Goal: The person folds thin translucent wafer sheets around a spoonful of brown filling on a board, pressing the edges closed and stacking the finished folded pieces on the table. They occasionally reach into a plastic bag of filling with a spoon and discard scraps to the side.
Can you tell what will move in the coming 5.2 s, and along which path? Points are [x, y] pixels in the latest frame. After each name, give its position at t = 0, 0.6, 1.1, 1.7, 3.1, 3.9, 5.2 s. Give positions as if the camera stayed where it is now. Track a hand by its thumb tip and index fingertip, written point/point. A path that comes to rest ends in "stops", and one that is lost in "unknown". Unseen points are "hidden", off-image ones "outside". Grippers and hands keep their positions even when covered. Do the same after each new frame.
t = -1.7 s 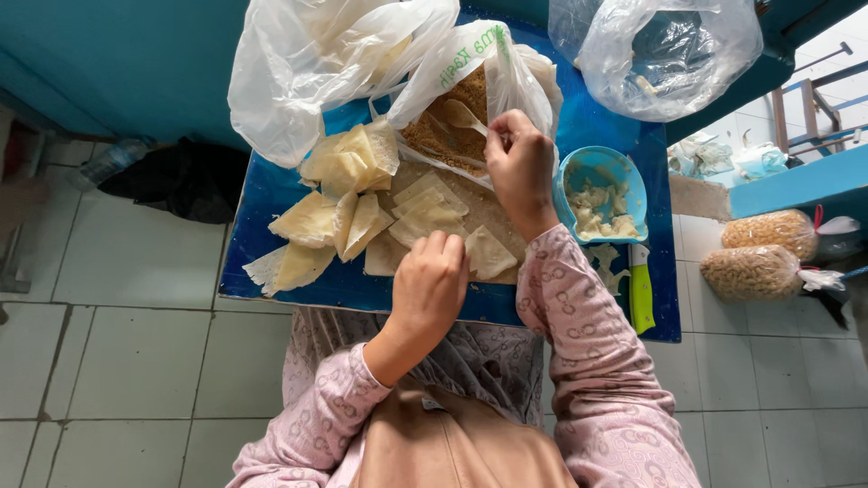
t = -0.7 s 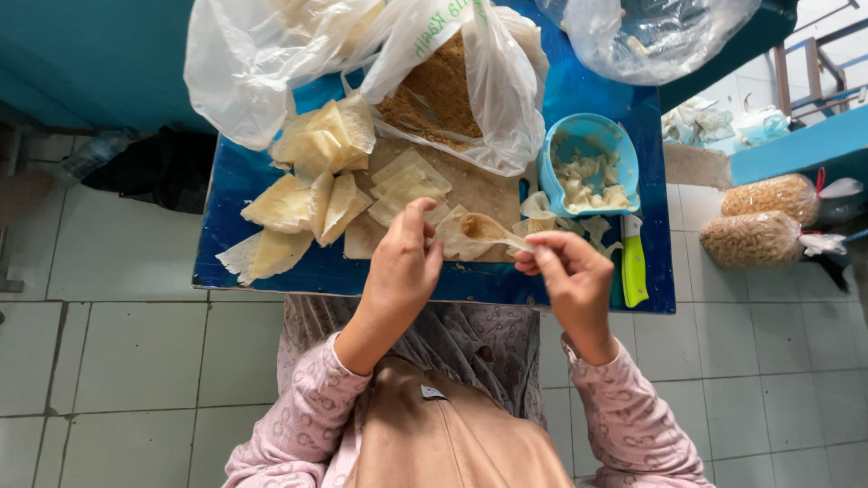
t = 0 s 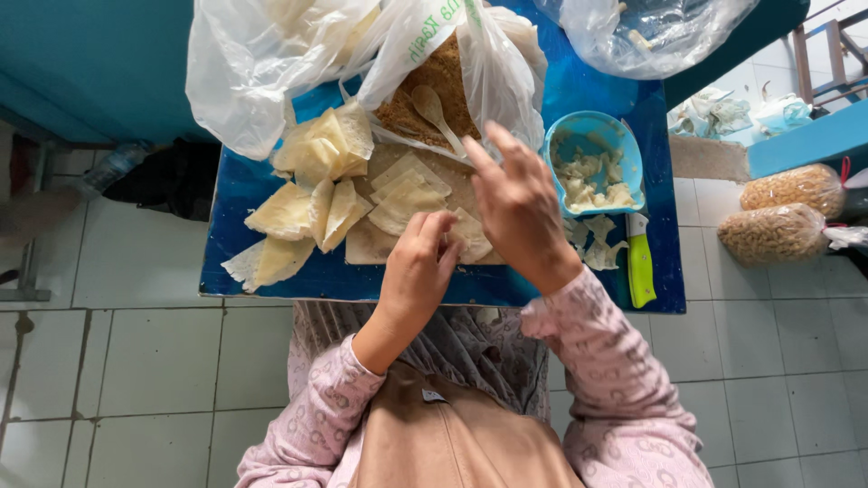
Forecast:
thin translucent wafer sheet: [468, 236] [462, 235] [472, 240] [472, 235] [466, 229] [464, 226] [459, 218]
left hand: [460, 244]/[452, 218] [459, 246]/[449, 228] [457, 249]/[458, 230] [457, 247]/[454, 232] [461, 243]/[459, 217] [456, 243]/[459, 233] [453, 228]/[446, 222]
right hand: [480, 179]/[476, 151] [478, 237]/[483, 218] [498, 281]/[499, 279] [482, 322]/[475, 318] [478, 234]/[480, 219] [479, 255]/[473, 238] [466, 227]/[469, 223]

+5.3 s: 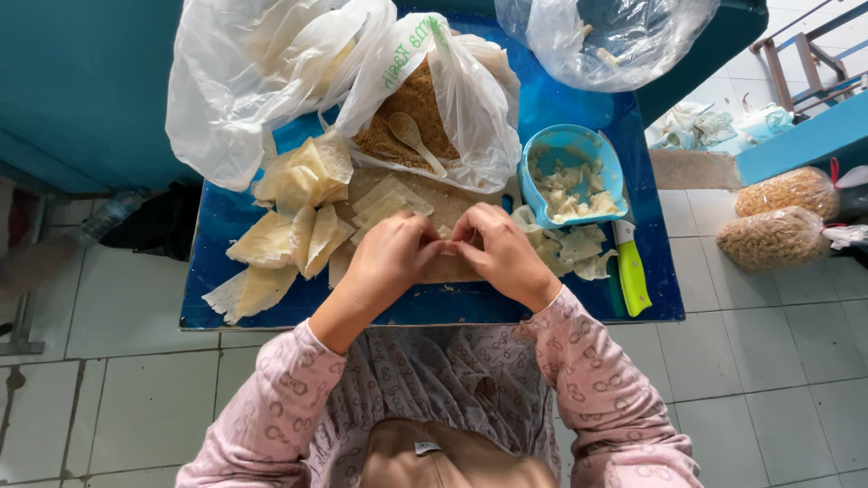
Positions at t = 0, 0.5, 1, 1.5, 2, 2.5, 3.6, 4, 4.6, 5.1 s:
translucent plastic spoon: [414, 140] [414, 140] [414, 140] [414, 140] [414, 140] [414, 140] [414, 140] [436, 137] [430, 131] [474, 254]
thin translucent wafer sheet: [446, 239] [450, 254] [446, 254] [446, 248] [446, 241] [615, 16] hidden hidden hidden hidden
thin translucent wafer sheet: [392, 203] [392, 203] [392, 203] [392, 203] [392, 203] [392, 203] [392, 203] [453, 244] [455, 246] [441, 247]
left hand: [445, 246]/[432, 241] [445, 264]/[436, 257] [431, 274]/[434, 260] [426, 278]/[431, 240] [365, 233]/[358, 193] [386, 230]/[369, 205] [387, 241]/[381, 221] [430, 257]/[425, 254] [436, 263]/[432, 254] [425, 252]/[413, 240]
right hand: [453, 246]/[461, 239] [458, 261]/[459, 255] [460, 262]/[456, 251] [462, 271]/[451, 244] [456, 248]/[448, 223] [632, 7]/[631, 1] [444, 162]/[459, 165] [459, 138]/[461, 138] [468, 131]/[463, 132] [518, 271]/[516, 264]

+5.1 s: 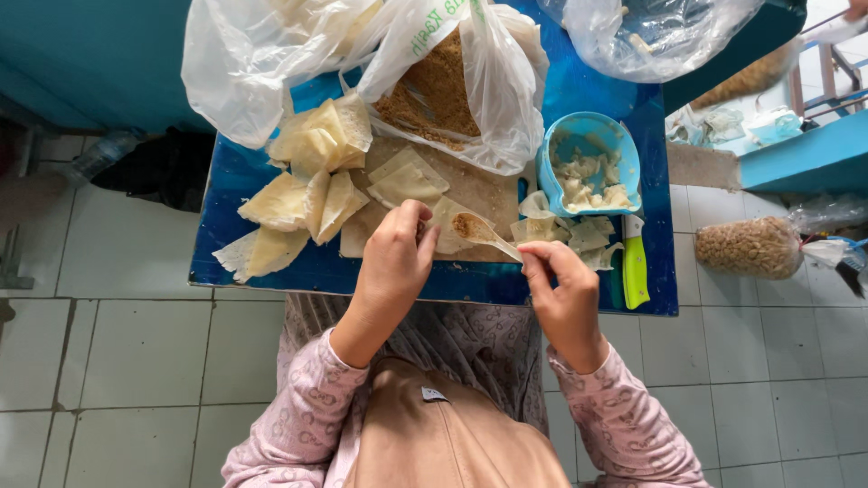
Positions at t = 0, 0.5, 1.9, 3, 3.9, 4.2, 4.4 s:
translucent plastic spoon: [484, 235] [467, 178] [434, 107] stops
left hand: [435, 227]/[424, 215] [443, 229]/[434, 197] [442, 247]/[447, 229] [441, 235]/[439, 226] [443, 223]/[433, 220] [441, 234]/[436, 225] [443, 233]/[434, 228]
right hand: [525, 256]/[524, 249] [503, 228]/[496, 206] [479, 246]/[464, 232] [462, 232]/[463, 224] [461, 223]/[467, 216] [461, 232]/[464, 226] [459, 236]/[462, 230]

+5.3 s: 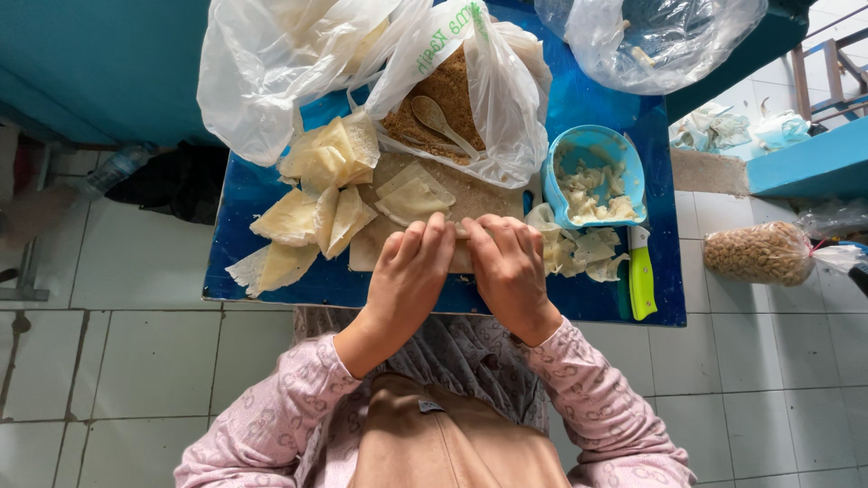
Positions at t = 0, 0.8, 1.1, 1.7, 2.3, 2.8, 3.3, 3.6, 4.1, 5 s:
translucent plastic spoon: [439, 123] [439, 123] [439, 123] [439, 123] [438, 115] [438, 118] [455, 102] [439, 99] [460, 119] [444, 250]
thin translucent wafer sheet: [460, 230] [575, 118] [640, 51] hidden hidden hidden hidden hidden hidden hidden
thin translucent wafer sheet: [414, 194] [414, 194] [414, 194] [436, 229] [453, 236] [447, 239] [438, 242] stops
left hand: [434, 254]/[443, 219] [402, 207]/[395, 172] [394, 207]/[401, 180] [393, 207]/[397, 182] [439, 231]/[422, 224] [434, 234]/[428, 219] [426, 241]/[422, 223] [425, 242]/[416, 222] [417, 244]/[412, 221] [410, 242]/[406, 224]
right hand: [477, 243]/[469, 219] [581, 131]/[590, 126] [641, 53]/[657, 62] [470, 252]/[464, 244] [461, 141]/[475, 141] [459, 135]/[468, 140] [474, 88]/[474, 86] [456, 85]/[450, 84] [510, 119]/[495, 115] [476, 296]/[463, 276]

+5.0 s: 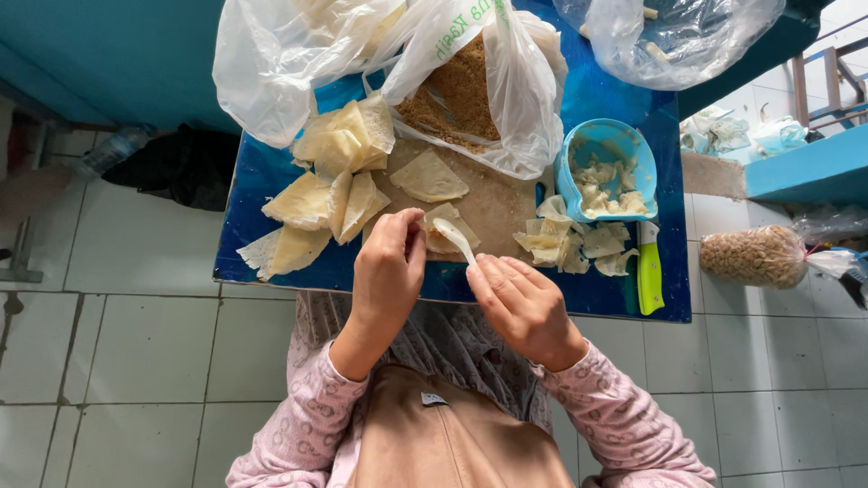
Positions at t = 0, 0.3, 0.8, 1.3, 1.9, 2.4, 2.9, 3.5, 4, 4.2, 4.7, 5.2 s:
translucent plastic spoon: [456, 240] [459, 109] [454, 101] stops
left hand: [419, 232]/[417, 213] [438, 240]/[439, 225] [434, 241]/[439, 226] [437, 244]/[436, 232] [436, 241]/[439, 225] [442, 239]/[431, 236] [432, 243]/[430, 234] [438, 243]/[435, 238] [430, 244]/[425, 238] [427, 238]/[429, 212] [426, 257]/[432, 220] [402, 221]/[394, 175]
right hand: [485, 287]/[474, 266] [484, 174]/[478, 148] [468, 231]/[474, 228] [453, 239]/[464, 233] [449, 254]/[451, 244] [454, 233]/[461, 234] [451, 244]/[452, 232] [453, 247]/[453, 235] [451, 251]/[449, 237] [449, 248]/[447, 236] [462, 250]/[456, 227] [449, 234]/[446, 207]

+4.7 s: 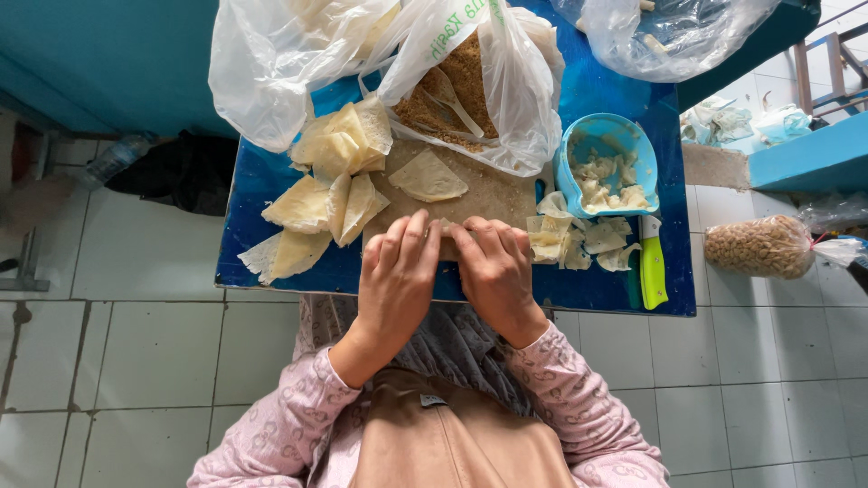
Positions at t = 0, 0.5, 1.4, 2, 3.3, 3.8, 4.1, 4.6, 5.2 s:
translucent plastic spoon: [450, 100] [450, 100] [450, 100] [450, 100] [459, 211] [453, 210] [465, 122] [457, 116] [457, 116]
thin translucent wafer sheet: [445, 228] [438, 218] outside stops
thin translucent wafer sheet: [427, 178] [427, 178] [427, 178] [450, 205] [429, 204] [435, 209] [443, 207] [435, 208] [434, 209]
left hand: [426, 256]/[431, 219] [402, 221]/[392, 176] [399, 205]/[394, 178] [423, 235]/[425, 226] [415, 219]/[409, 182] [409, 216]/[405, 178] [425, 204]/[423, 174] [428, 214]/[419, 211] [429, 217]/[429, 195]
right hand: [462, 248]/[455, 225] [448, 233]/[445, 206] [517, 169]/[520, 171] [469, 208]/[470, 200] [494, 237]/[490, 227] [494, 259]/[479, 232] [500, 161]/[501, 137] [456, 202]/[458, 195] [441, 214]/[444, 203]

